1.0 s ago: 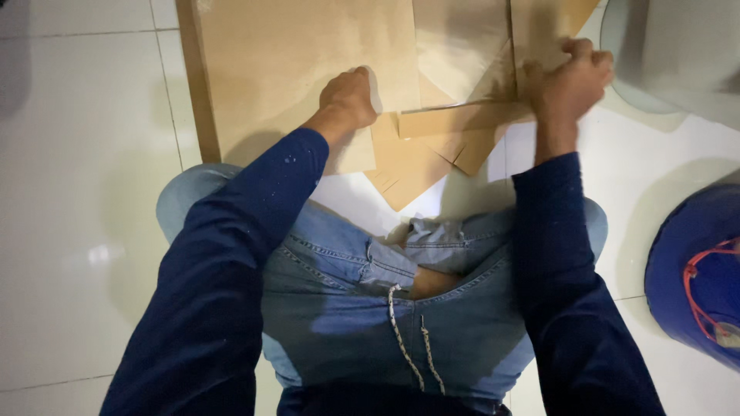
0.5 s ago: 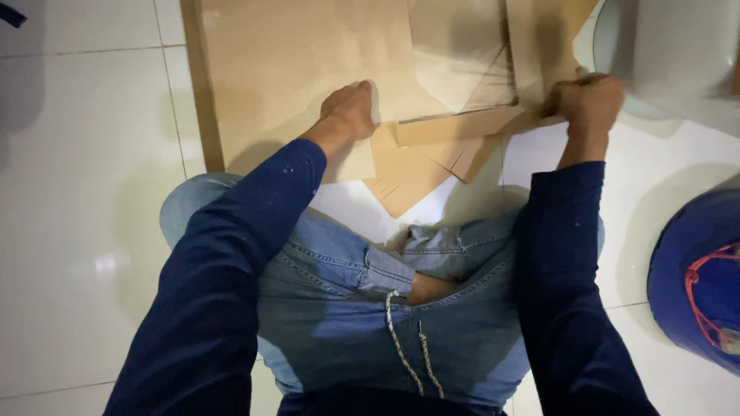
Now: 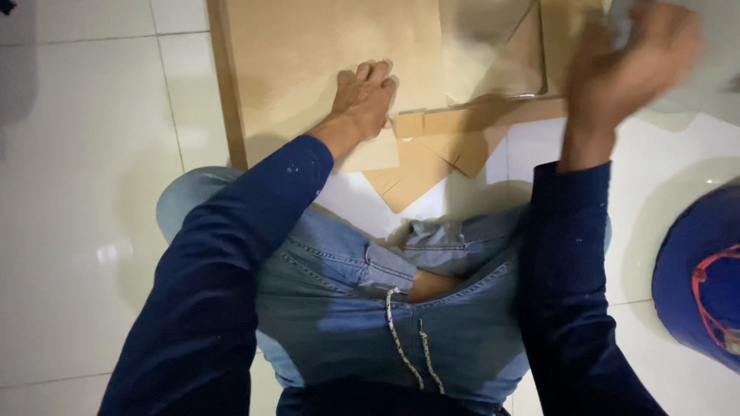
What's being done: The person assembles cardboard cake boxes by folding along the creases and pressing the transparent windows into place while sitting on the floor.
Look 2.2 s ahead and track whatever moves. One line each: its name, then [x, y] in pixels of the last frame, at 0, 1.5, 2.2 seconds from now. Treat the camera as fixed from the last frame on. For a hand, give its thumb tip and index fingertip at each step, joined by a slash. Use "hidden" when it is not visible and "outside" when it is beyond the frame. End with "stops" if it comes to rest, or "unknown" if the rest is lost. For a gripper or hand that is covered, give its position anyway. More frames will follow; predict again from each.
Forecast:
brown cardboard cake box with clear window: [402, 67] [390, 73] [392, 79]
left hand: [388, 125]/[388, 90] [279, 177]/[277, 142] [282, 140]/[272, 111]
right hand: [597, 24]/[616, 27] [350, 146]/[350, 140] [372, 136]/[375, 110]

